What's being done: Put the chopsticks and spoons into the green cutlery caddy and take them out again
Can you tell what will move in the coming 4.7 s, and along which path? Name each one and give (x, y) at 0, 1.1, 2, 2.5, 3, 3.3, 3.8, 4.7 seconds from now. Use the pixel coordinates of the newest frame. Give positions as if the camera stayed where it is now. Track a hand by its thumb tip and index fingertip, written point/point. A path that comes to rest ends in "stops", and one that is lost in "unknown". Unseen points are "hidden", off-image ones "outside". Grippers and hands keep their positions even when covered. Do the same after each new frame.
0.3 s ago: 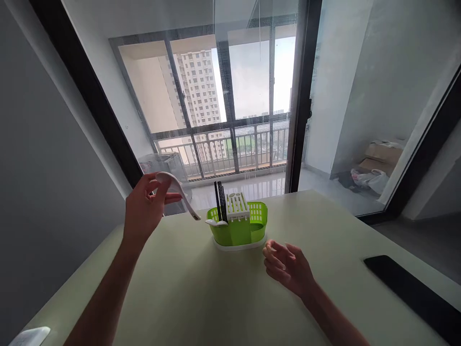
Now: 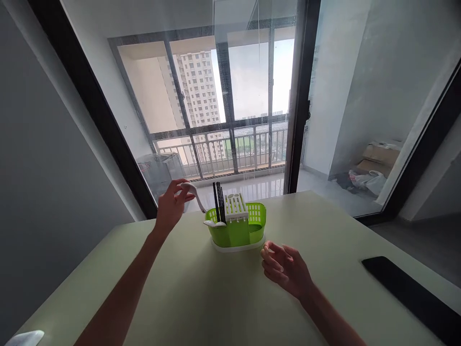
green cutlery caddy: (236, 228) (236, 228) (238, 227) (259, 219) (283, 211) stops
white ceramic spoon: (196, 194) (206, 216) (258, 203) stops
left hand: (191, 186)/(188, 184) (203, 212)/(208, 212) (226, 250)/(218, 228) (250, 239)/(237, 220) (277, 231)/(258, 212) (264, 245)/(250, 223) (202, 265)/(201, 251) (202, 268)/(203, 253)
right hand: (278, 246)/(269, 251) (272, 248)/(267, 254) (269, 250)/(263, 256) (261, 257)/(254, 264) (261, 253)/(256, 258) (262, 252)/(259, 257) (248, 260)/(254, 270) (248, 263)/(254, 273)

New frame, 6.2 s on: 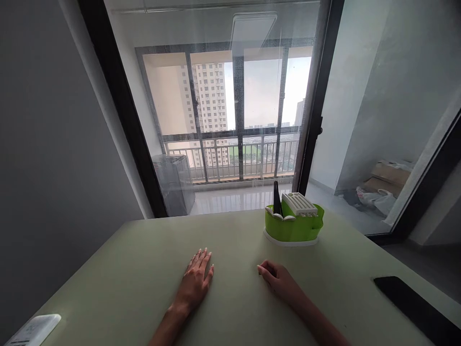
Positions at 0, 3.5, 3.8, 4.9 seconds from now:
green cutlery caddy: (293, 222) (260, 233) (251, 242) (246, 250)
bunch of black chopsticks: (277, 199) (277, 199) (277, 199) (230, 225)
left hand: (212, 267)/(212, 254) (211, 268)/(213, 255) (211, 269)/(212, 255) (240, 209)/(234, 212)
right hand: (258, 267)/(263, 278) (280, 257)/(278, 242) (272, 262)/(268, 252) (275, 261)/(273, 255)

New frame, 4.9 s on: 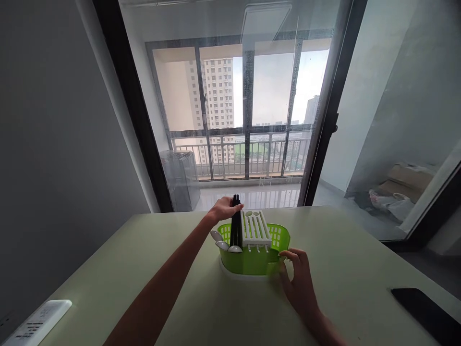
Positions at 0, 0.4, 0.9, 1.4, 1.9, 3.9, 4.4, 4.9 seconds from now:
bunch of black chopsticks: (236, 223) (237, 218) (182, 197) (159, 248) (132, 307) (138, 300) stops
bunch of white spoons: (224, 244) (224, 244) (224, 244) (224, 244) (224, 244) (172, 262) (163, 291) (165, 301)
left hand: (248, 207)/(241, 210) (242, 199)/(237, 203) (161, 192)/(165, 191) unknown

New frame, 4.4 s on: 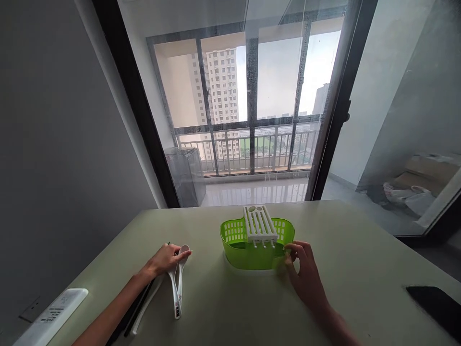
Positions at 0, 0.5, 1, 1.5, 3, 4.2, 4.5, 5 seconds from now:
green cutlery caddy: (257, 243) (257, 243) (257, 243) (217, 223) (179, 218) stops
left hand: (192, 251)/(176, 262) (194, 254)/(185, 261) (285, 268)/(279, 235) (217, 224)/(219, 208) (250, 288)/(245, 297) stops
right hand: (288, 256)/(285, 251) (289, 255)/(285, 250) (290, 255)/(287, 250) (287, 254)/(289, 248) (279, 265)/(276, 267) stops

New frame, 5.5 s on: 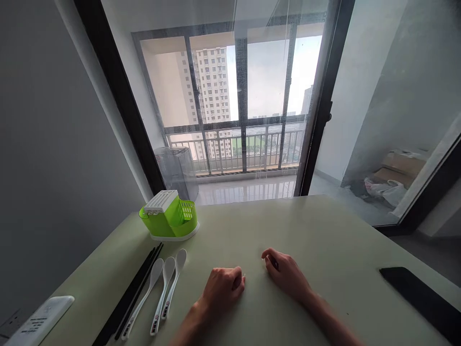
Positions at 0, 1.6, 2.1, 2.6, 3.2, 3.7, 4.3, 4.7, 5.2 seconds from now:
bunch of black chopsticks: (131, 294) (131, 294) (128, 291) (170, 286) (222, 280) (243, 285) (243, 296) stops
bunch of white spoons: (158, 289) (158, 289) (158, 289) (158, 289) (158, 289) (158, 289) (158, 289) (158, 289) (166, 283)
left hand: (241, 279)/(235, 289) (131, 298)/(113, 296) (122, 305)/(117, 310) unknown
right hand: (266, 258)/(263, 261) (266, 260)/(263, 263) (266, 259)/(262, 263) (266, 259)/(263, 263) (267, 259)/(262, 263) (256, 275)/(243, 259) (255, 279)/(240, 263) (258, 272)/(244, 253) (258, 271)/(246, 252)

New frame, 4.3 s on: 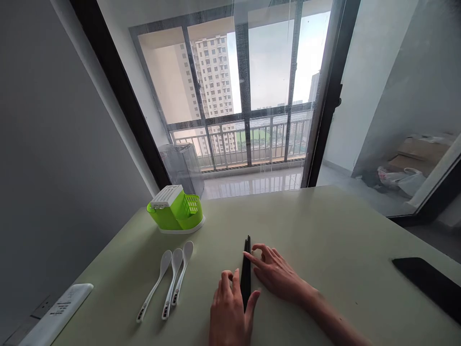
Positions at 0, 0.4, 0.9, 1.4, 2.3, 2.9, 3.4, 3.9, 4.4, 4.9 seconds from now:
green cutlery caddy: (176, 211) (176, 211) (176, 211) (176, 211) (176, 211) (176, 211) (176, 211) (180, 211) (229, 205) (255, 208)
bunch of white spoons: (169, 278) (169, 278) (173, 272) (186, 267) (278, 266) (285, 277) (282, 275) stops
left hand: (251, 289)/(239, 270) (177, 280)/(156, 272) (182, 273)/(163, 269) (183, 275)/(185, 270) (279, 291)/(275, 259) (287, 286)/(277, 263) (214, 214)/(209, 204) (175, 206)/(169, 198) (235, 203)/(235, 191) (265, 205)/(262, 191)
right hand: (259, 268)/(244, 254) (262, 262)/(248, 244) (262, 261)/(250, 243) (263, 258)/(252, 241) (272, 237)/(268, 237) (271, 242)/(267, 240) (298, 224)/(293, 228) stops

